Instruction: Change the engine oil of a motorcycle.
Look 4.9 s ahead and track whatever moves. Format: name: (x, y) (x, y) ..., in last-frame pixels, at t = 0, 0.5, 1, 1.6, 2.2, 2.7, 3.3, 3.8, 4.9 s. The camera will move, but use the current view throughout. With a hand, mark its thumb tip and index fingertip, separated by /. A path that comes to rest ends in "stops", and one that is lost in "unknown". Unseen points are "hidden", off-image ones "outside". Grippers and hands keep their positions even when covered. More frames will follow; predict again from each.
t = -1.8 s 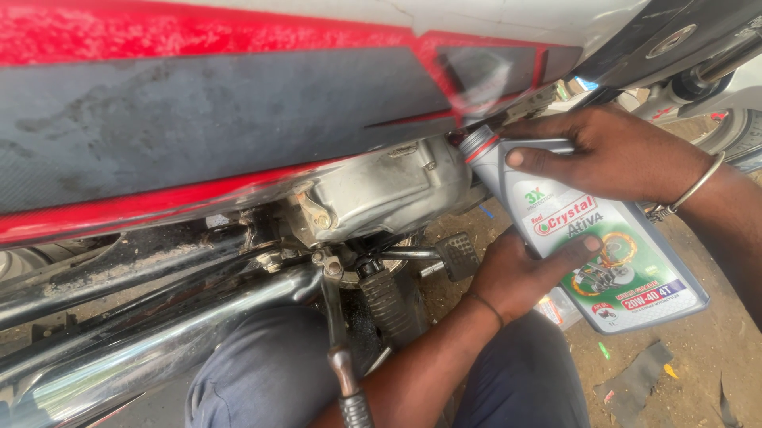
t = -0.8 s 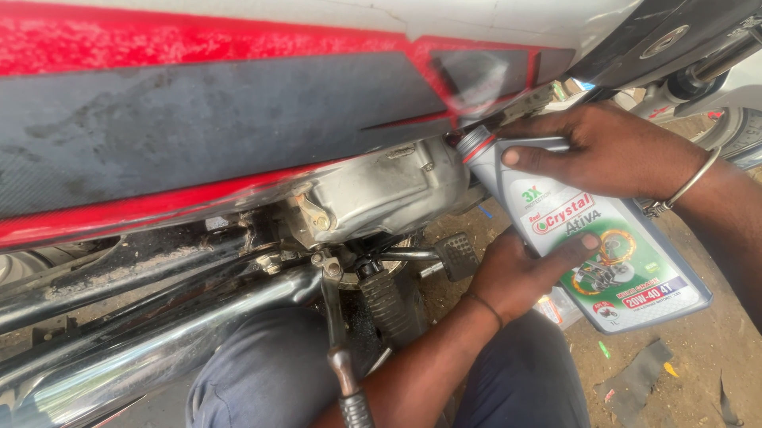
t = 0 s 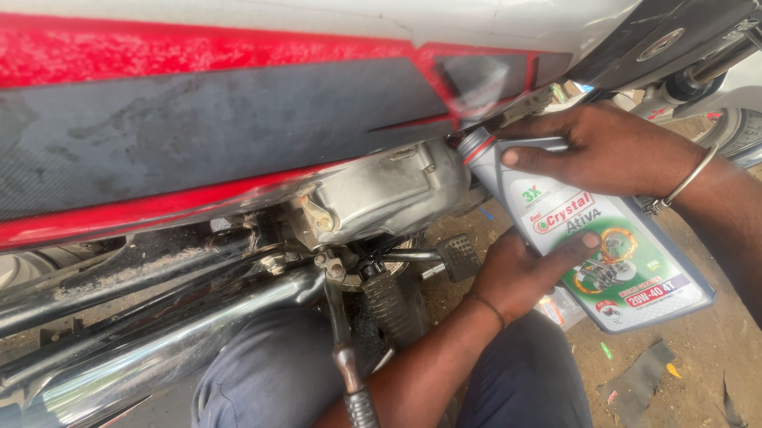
left hand: (590, 241)/(582, 238) (589, 241)/(581, 238) (589, 243)/(580, 245) (588, 242)/(580, 237) (588, 242)/(581, 239) (590, 241)/(582, 239) (589, 241)/(582, 236) (589, 242)/(587, 238) (559, 216)/(571, 231)

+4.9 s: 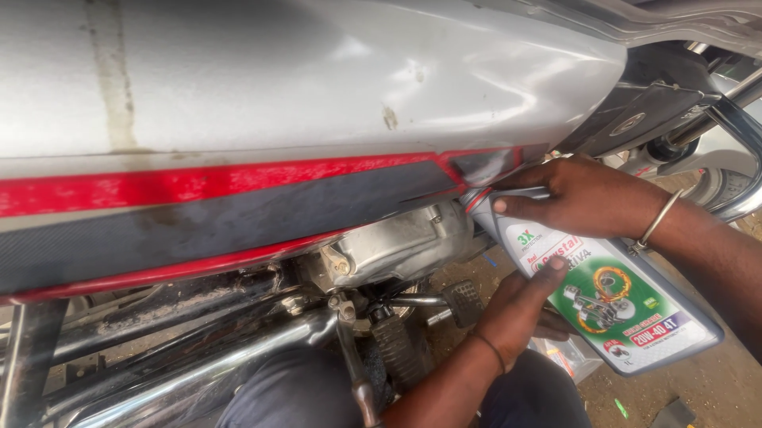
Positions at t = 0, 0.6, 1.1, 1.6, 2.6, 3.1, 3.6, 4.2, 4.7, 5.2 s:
grey engine oil bottle: (586, 270) (586, 267) (586, 262) (587, 260) (590, 251) (600, 245) (603, 240) (633, 227) (641, 207) (637, 215)
left hand: (556, 264)/(569, 278) (552, 261)/(569, 274) (554, 260)/(574, 273) (550, 258)/(577, 267) (552, 251)/(575, 257) (552, 248)/(578, 253) (556, 255)/(575, 254) (573, 272)/(583, 261) (562, 262)/(563, 246) (551, 258)/(539, 223)
right hand: (495, 208)/(501, 188) (490, 212)/(499, 191) (486, 220)/(498, 192) (490, 225)/(499, 194) (491, 229)/(500, 195) (490, 231)/(511, 207) (493, 232)/(520, 204) (498, 229)/(486, 177) (516, 230)/(489, 181) (511, 228)/(497, 183)

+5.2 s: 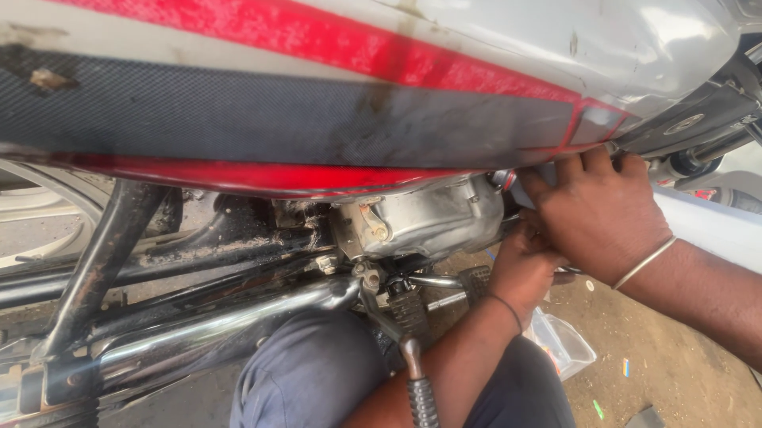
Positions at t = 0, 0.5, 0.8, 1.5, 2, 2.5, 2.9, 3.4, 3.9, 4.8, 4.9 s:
grey engine oil bottle: (669, 218) (665, 210) (665, 206) (662, 201) (669, 183) (685, 190) (638, 188) (646, 194) (647, 209) (634, 216) (634, 217)
left hand: (574, 252)/(564, 218) (573, 248)/(563, 214) (576, 247)/(565, 214) (576, 248)/(572, 221) (551, 244)/(553, 221) (514, 164)/(559, 146) (507, 169)/(551, 155) (529, 167)/(543, 158) (518, 171)/(543, 164) (511, 178)/(544, 165) (511, 179)/(545, 165)
right hand: (542, 218)/(535, 172) (543, 211)/(531, 170) (547, 210)/(535, 168) (546, 202)/(537, 159) (539, 213)/(527, 169) (555, 199)/(519, 163) (651, 232)/(593, 182) (681, 250)/(689, 160) (669, 264)/(701, 176) stops

